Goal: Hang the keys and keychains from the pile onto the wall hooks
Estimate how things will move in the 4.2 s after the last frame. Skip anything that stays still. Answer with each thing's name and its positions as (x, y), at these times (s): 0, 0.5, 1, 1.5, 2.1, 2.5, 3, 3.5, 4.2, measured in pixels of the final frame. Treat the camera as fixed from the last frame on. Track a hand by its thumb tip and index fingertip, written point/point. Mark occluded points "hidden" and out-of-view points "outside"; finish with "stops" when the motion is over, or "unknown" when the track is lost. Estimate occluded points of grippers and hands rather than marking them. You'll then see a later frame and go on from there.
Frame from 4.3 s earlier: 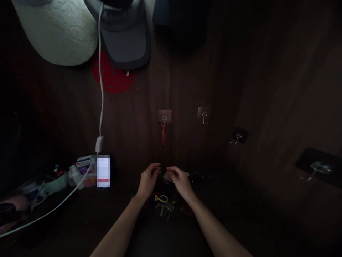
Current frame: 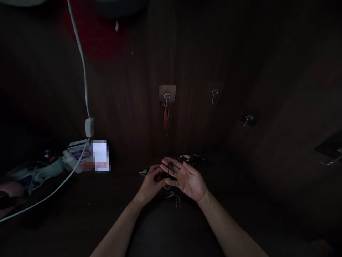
red cord bracelet with gold beads: (165, 172) (163, 172) (163, 173) (163, 173) (163, 173) (163, 173) (164, 173) (165, 170) (165, 165)
left hand: (168, 178)/(168, 171) (163, 172)/(164, 176) (162, 171)/(167, 173) (161, 170)/(166, 174) (162, 172)/(166, 175) (162, 172)/(166, 175) (162, 171)/(166, 173) (161, 172)/(166, 171) (155, 168)/(157, 164)
right hand: (182, 162)/(168, 159) (180, 164)/(169, 161) (174, 170)/(168, 162) (174, 169)/(168, 162) (174, 169)/(169, 162) (174, 169)/(169, 162) (174, 169)/(169, 162) (175, 167)/(172, 164) (185, 159)/(179, 154)

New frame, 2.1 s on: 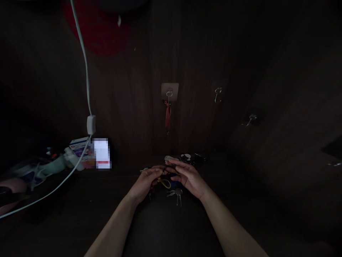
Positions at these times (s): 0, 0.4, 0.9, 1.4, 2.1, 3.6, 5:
red cord bracelet with gold beads: (164, 172) (164, 172) (165, 172) (166, 169) (167, 164) (167, 106) (166, 122)
left hand: (164, 170)/(168, 174) (164, 171)/(167, 173) (163, 170)/(167, 171) (163, 170)/(167, 170) (157, 166)/(158, 162) (154, 111)/(155, 109) (156, 151)/(157, 148)
right hand: (175, 168)/(170, 160) (176, 168)/(170, 160) (176, 167)/(170, 161) (176, 166)/(174, 163) (187, 158)/(181, 153) (183, 113)/(181, 111) (180, 153)/(175, 152)

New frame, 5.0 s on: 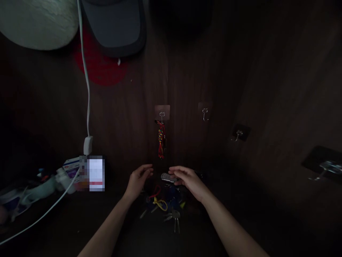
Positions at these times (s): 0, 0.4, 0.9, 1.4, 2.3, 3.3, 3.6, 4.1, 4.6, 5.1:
key on thick red cord loop: (153, 196) (153, 196) (153, 196) (153, 196) (153, 196) (158, 193) (167, 188) (171, 185) stops
small silver key on black cord: (142, 191) (142, 191) (142, 191) (142, 190) (149, 185) (143, 183) (143, 185) (143, 187) stops
left hand: (151, 169)/(152, 166) (140, 183)/(142, 178) (134, 185)/(139, 182) (140, 193)/(143, 190) (148, 184)/(147, 185) (141, 180)/(140, 182) (142, 183)/(142, 181) (144, 184)/(147, 179) (165, 193)/(171, 197) (166, 198)/(170, 191)
right hand: (174, 171)/(169, 169) (174, 183)/(169, 183) (178, 185)/(172, 185) (178, 184)/(173, 185) (168, 188)/(161, 185) (165, 186)/(163, 185) (174, 179)/(173, 178) (179, 180)/(172, 175) (186, 175)/(175, 163) (185, 175)/(179, 165)

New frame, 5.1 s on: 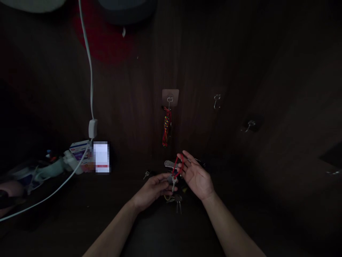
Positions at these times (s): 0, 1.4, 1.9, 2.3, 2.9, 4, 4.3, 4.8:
key on thick red cord loop: (175, 172) (170, 121) (169, 123) stops
left hand: (171, 183)/(175, 176) (163, 173)/(166, 172) (162, 173)/(166, 172) (159, 172)/(161, 169) (159, 172)/(162, 170) (168, 181)/(169, 178) (165, 178)/(169, 173) (162, 171)/(164, 168)
right hand: (191, 162)/(185, 152) (171, 109)/(169, 108) (178, 133)/(176, 128) (183, 157)/(180, 154) (171, 178)/(164, 178) (173, 163)/(172, 165) (174, 164)/(174, 163) (172, 172)/(172, 166)

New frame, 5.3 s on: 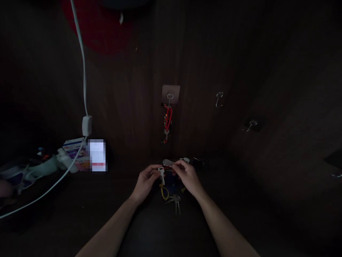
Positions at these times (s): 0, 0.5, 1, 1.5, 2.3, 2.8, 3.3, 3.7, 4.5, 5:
silver key on thin red cord: (164, 172) (168, 175) (171, 160) (172, 119) stops
blue-headed keys on yellow cord loop: (164, 191) (164, 191) (164, 191) (164, 191) (164, 191) (164, 191) (164, 191) (164, 191) (157, 177) (162, 183)
left hand: (161, 171)/(163, 168) (166, 176)/(167, 174) (166, 175)/(167, 173) (165, 174)/(167, 175) (165, 174)/(167, 174) (165, 174)/(166, 174) (156, 169)/(158, 165) (145, 165)/(147, 162) (158, 173)/(159, 177) (164, 176)/(166, 181)
right hand: (172, 165)/(173, 168) (172, 163)/(174, 167) (170, 150)/(170, 152) (171, 105)/(171, 109) (172, 108)/(169, 107) (173, 125)/(170, 121) (181, 161)/(177, 161) (174, 171)/(171, 171) (173, 171)/(168, 172) (162, 172)/(161, 175)

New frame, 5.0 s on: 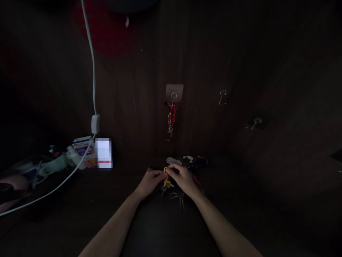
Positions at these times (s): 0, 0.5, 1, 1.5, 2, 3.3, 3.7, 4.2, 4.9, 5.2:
blue-headed keys on yellow cord loop: (167, 179) (173, 172) (175, 170) (174, 167) (174, 168) (177, 143) (176, 119) (172, 115) (172, 117) (172, 119)
left hand: (168, 173)/(171, 178) (167, 173)/(172, 174) (168, 177)/(171, 175) (169, 179)/(169, 170) stops
right hand: (167, 169)/(166, 172) (179, 159)/(178, 163) (182, 159)/(180, 160) (183, 160)/(180, 159) (182, 160)/(182, 163) (176, 133)/(176, 136) (175, 109)/(176, 113) (172, 101)/(172, 105) (174, 119)/(173, 110) (178, 134)/(174, 129)

